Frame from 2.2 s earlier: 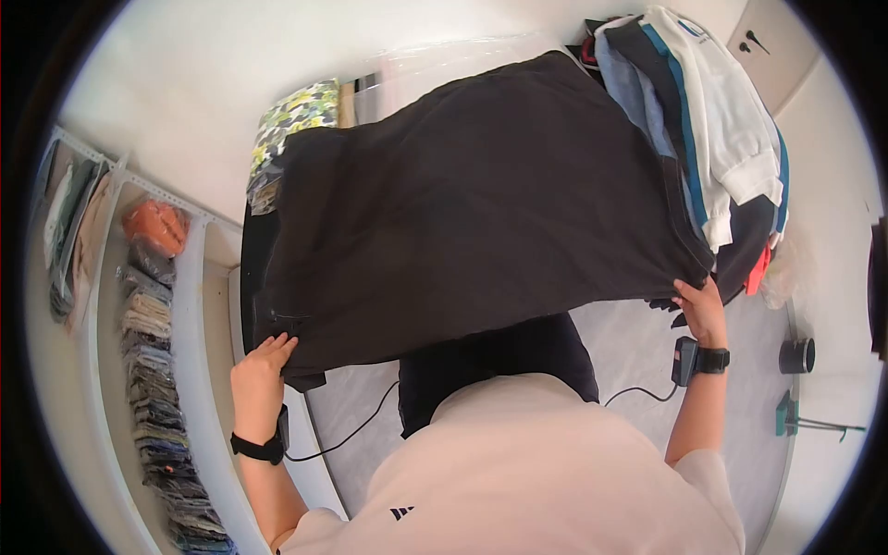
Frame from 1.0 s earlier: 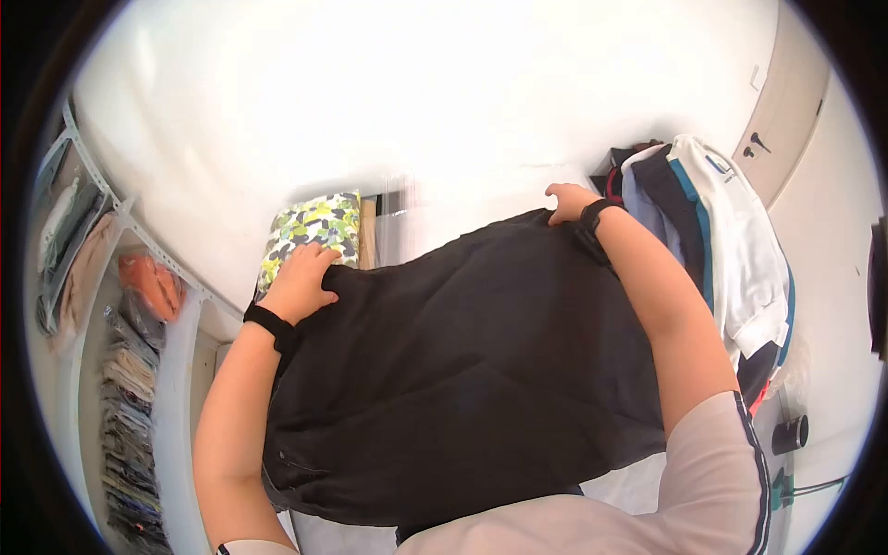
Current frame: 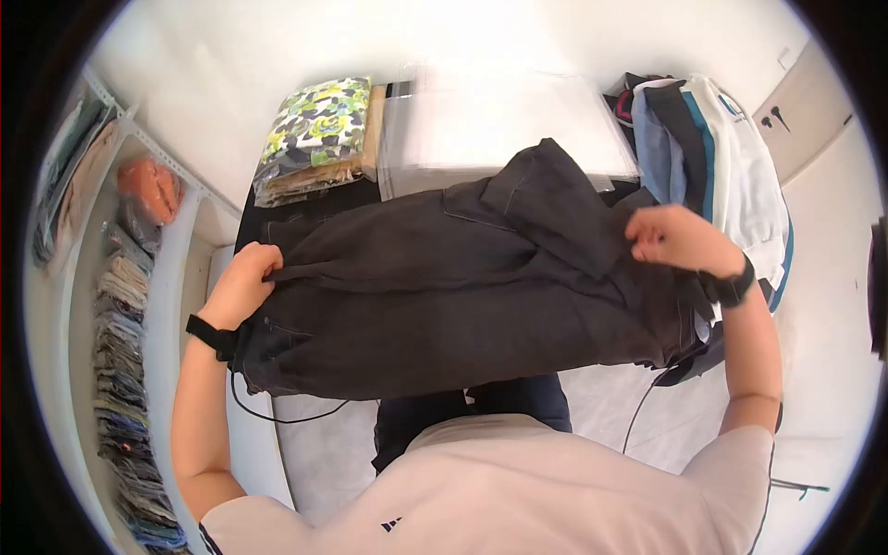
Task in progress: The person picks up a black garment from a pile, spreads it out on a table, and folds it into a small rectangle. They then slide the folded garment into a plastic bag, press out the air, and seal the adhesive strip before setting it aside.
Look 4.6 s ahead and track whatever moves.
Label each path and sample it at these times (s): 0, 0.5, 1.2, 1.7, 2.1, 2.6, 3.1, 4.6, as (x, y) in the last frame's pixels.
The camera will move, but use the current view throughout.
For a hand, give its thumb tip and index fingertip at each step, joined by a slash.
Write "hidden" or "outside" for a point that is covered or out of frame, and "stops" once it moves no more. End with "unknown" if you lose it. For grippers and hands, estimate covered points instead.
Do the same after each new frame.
black button-up shirt: (465, 291) (462, 288) (483, 269) (461, 262) (436, 258) (452, 289) (447, 292) (487, 282)
left hand: (267, 284)/(271, 270) (257, 276)/(260, 262) (269, 235)/(268, 221) (272, 223)/(272, 208) (232, 218)/(233, 203) (254, 302)/(258, 285) (301, 237)/(306, 228) (287, 308)/(285, 268)
right hand: (640, 255)/(639, 242) (548, 145)/(559, 141) (600, 140)/(607, 140) (570, 147)/(579, 129) (627, 106)/(620, 103) (661, 231)/(659, 230) (612, 234)/(610, 224) (660, 213)/(659, 211)

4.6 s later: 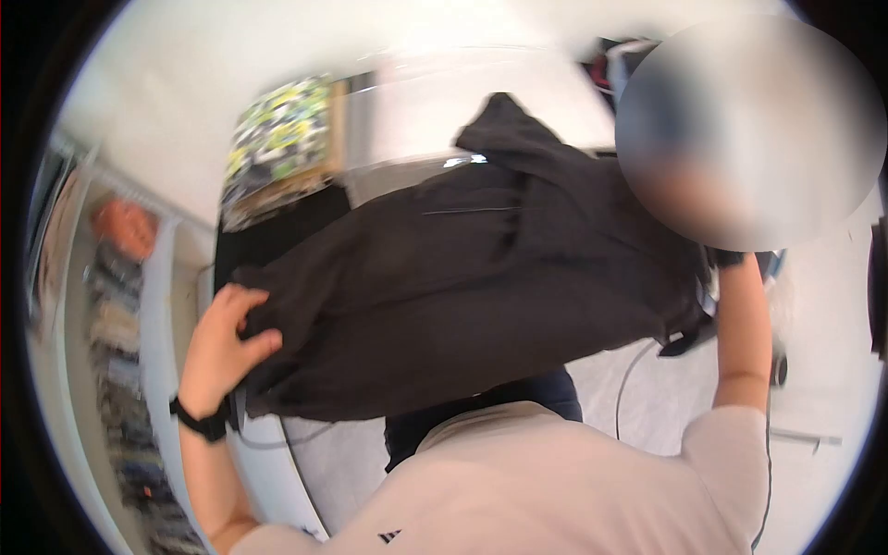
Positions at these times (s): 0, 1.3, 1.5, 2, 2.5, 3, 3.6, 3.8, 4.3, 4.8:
black button-up shirt: (479, 277) (404, 269) (401, 263) (429, 305) (513, 271) (600, 262) (644, 302) (630, 302) (641, 299) (590, 312)
left hand: (271, 344)/(261, 301) (202, 193)/(208, 194) (202, 187)/(203, 192) (222, 329)/(224, 305) (478, 156)/(495, 117) (644, 92)/(635, 80) unknown
right hand: (656, 187)/(655, 184) (652, 63)/(639, 60) (656, 49)/(643, 43) (671, 220)/(662, 198) (672, 187)/(661, 175) (664, 200)/(651, 171) (662, 205)/(643, 169) (663, 205)/(647, 192) (670, 196)/(664, 198) (666, 186)/(660, 192)

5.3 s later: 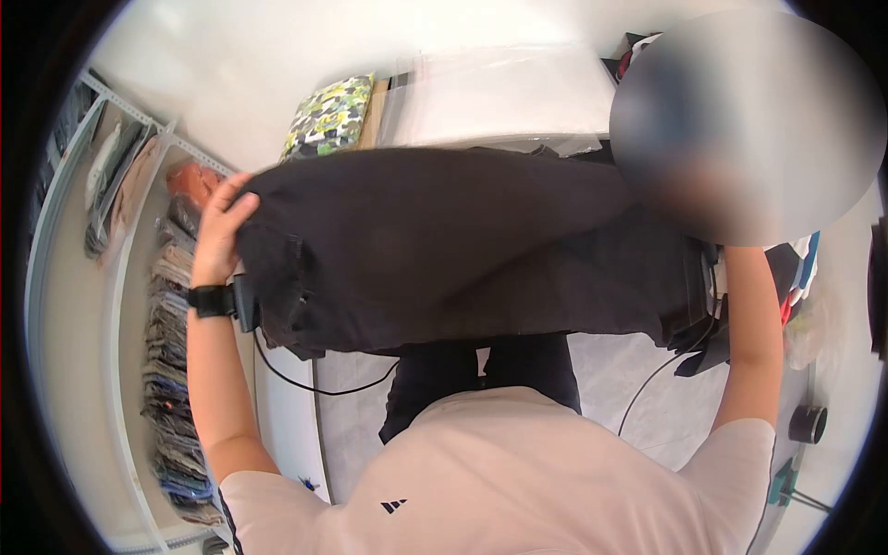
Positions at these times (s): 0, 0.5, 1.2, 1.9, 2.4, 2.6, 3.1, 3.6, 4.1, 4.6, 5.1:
black button-up shirt: (472, 250) (489, 226) (533, 235) (443, 249) (402, 260) (398, 261) (380, 263) (372, 261) (363, 270) (381, 261) (411, 254)
left hand: (253, 197)/(255, 176) (234, 160)/(244, 137) (304, 178)/(306, 159) (291, 223)/(294, 206) (313, 214)/(316, 196) (302, 195)/(307, 185) (295, 233)/(296, 213) (283, 217)/(290, 208) (264, 260)/(266, 274) (300, 204)/(292, 199) (266, 204)/(268, 209)
right hand: (679, 176)/(672, 183) (671, 186)/(672, 189) (692, 156)/(685, 160) (646, 224)/(636, 201) (454, 275)/(443, 243) (475, 263)/(463, 237) (474, 267)/(457, 239) (475, 267)/(457, 240) (469, 271)/(454, 238) stops

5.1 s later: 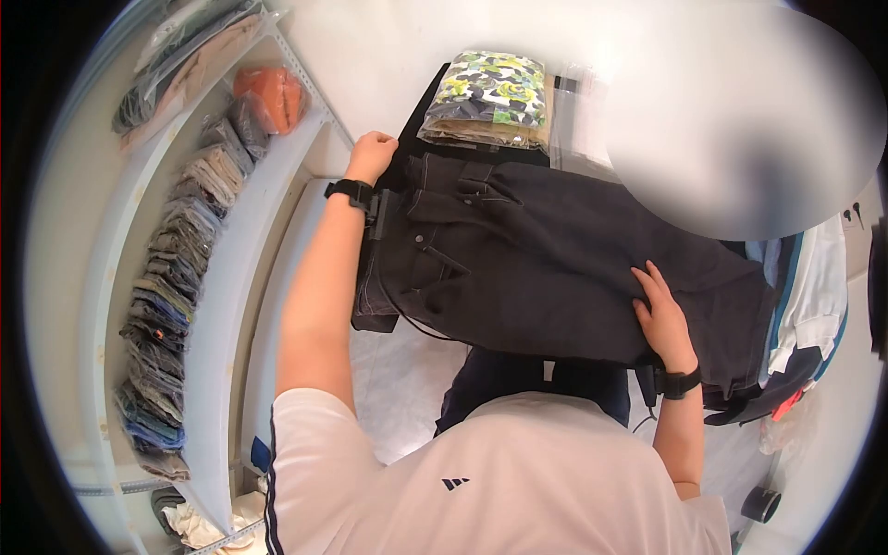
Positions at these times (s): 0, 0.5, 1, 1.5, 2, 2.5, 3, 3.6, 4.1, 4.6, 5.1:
black button-up shirt: (569, 264) (567, 263) (560, 262) (557, 278) (557, 276) (594, 276) (640, 284) (635, 286) (631, 281) (641, 285) (632, 282)
left hand: (395, 142)/(390, 148) (407, 159)/(400, 177) (351, 232)/(342, 245) (374, 299)/(386, 300) (325, 285)/(369, 271) (431, 211)/(444, 230) (572, 192)/(578, 197) (545, 310)/(552, 285) (566, 352)/(602, 320) (562, 348)/(596, 329) (555, 340)/(591, 325)
right hand: (640, 303)/(638, 269) (639, 302)/(637, 269) (622, 304)/(625, 260) (479, 223)/(480, 204) (463, 285)/(468, 234) (468, 289)/(469, 233) (578, 226)/(550, 206) (680, 245)/(678, 222) (650, 161)/(644, 162) (649, 245)/(649, 220) (687, 207)/(680, 218)

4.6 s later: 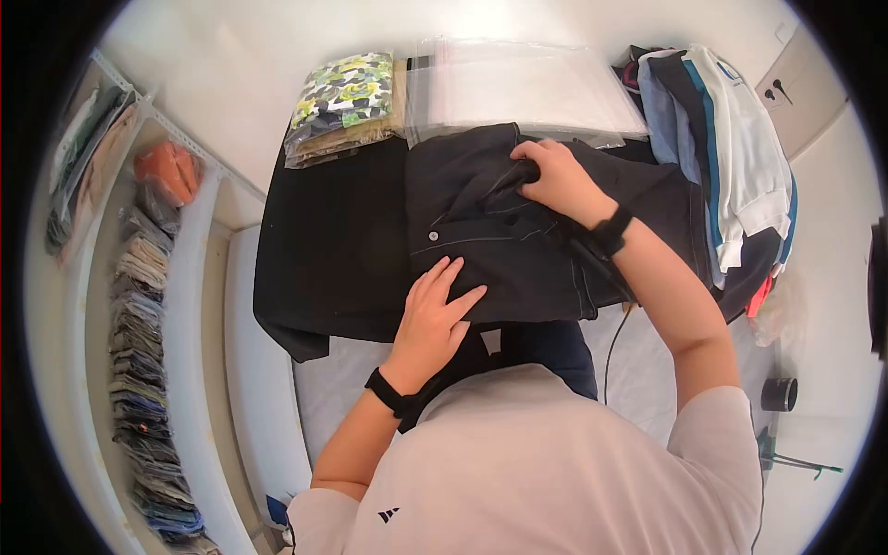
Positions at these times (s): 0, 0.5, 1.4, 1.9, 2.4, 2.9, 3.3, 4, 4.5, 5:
left hand: (457, 320)/(483, 289) (439, 315)/(470, 288) (463, 114)/(461, 136) (484, 122)/(481, 128) (481, 173)/(487, 155) (473, 273)/(483, 251) (478, 259)/(482, 248) (457, 244)/(465, 230) (479, 226)/(474, 220) (429, 299)/(424, 255)
right hand: (524, 186)/(514, 161) (560, 133)/(559, 148) (550, 125)/(552, 142) (535, 103)/(530, 104) (597, 161)/(590, 157) (550, 197)/(541, 184) (556, 250)/(544, 235) (520, 253)/(530, 241) (539, 222)/(545, 203) (584, 295)/(576, 248)

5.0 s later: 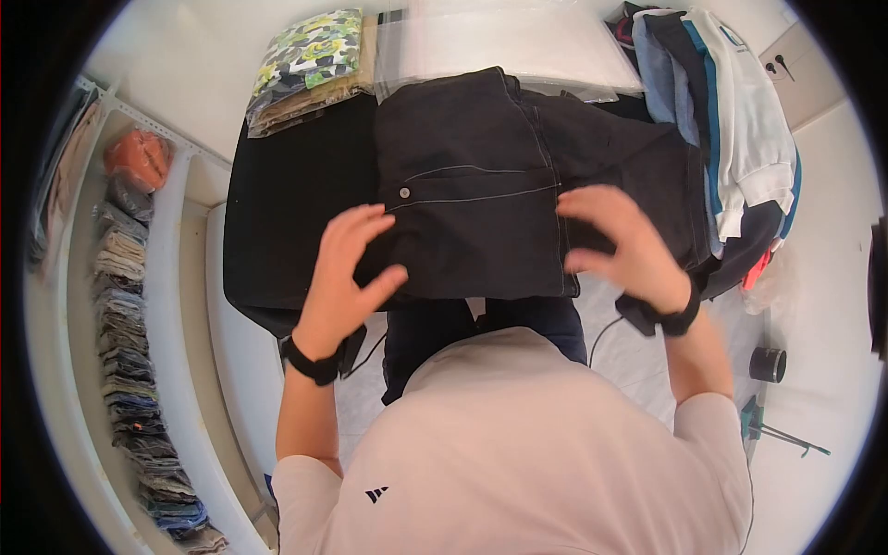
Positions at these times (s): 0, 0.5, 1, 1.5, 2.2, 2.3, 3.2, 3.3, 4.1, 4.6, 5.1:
black button-up shirt: (520, 187) (513, 190) (507, 197) (513, 193) (523, 189) (528, 188) (638, 199) (636, 196) (531, 199) (515, 198) (512, 197)
left hand: (399, 272)/(391, 222) (397, 288)/(405, 250) (391, 309)/(386, 295) (412, 291)/(398, 303) (380, 197)/(381, 200) (401, 191)/(404, 192) (651, 203)/(650, 179) (636, 235)/(651, 204) (370, 286)/(337, 248) (347, 300)/(331, 269) (412, 339)/(424, 321)
right hand: (575, 264)/(566, 211) (599, 232)/(567, 207) (598, 256)/(560, 230) (387, 121)/(400, 106) (530, 209)/(533, 165) (529, 211)/(539, 169) (628, 231)/(622, 197) (628, 233)/(625, 196) (502, 175)/(514, 140) (474, 160)/(485, 158) (420, 151)/(412, 154)

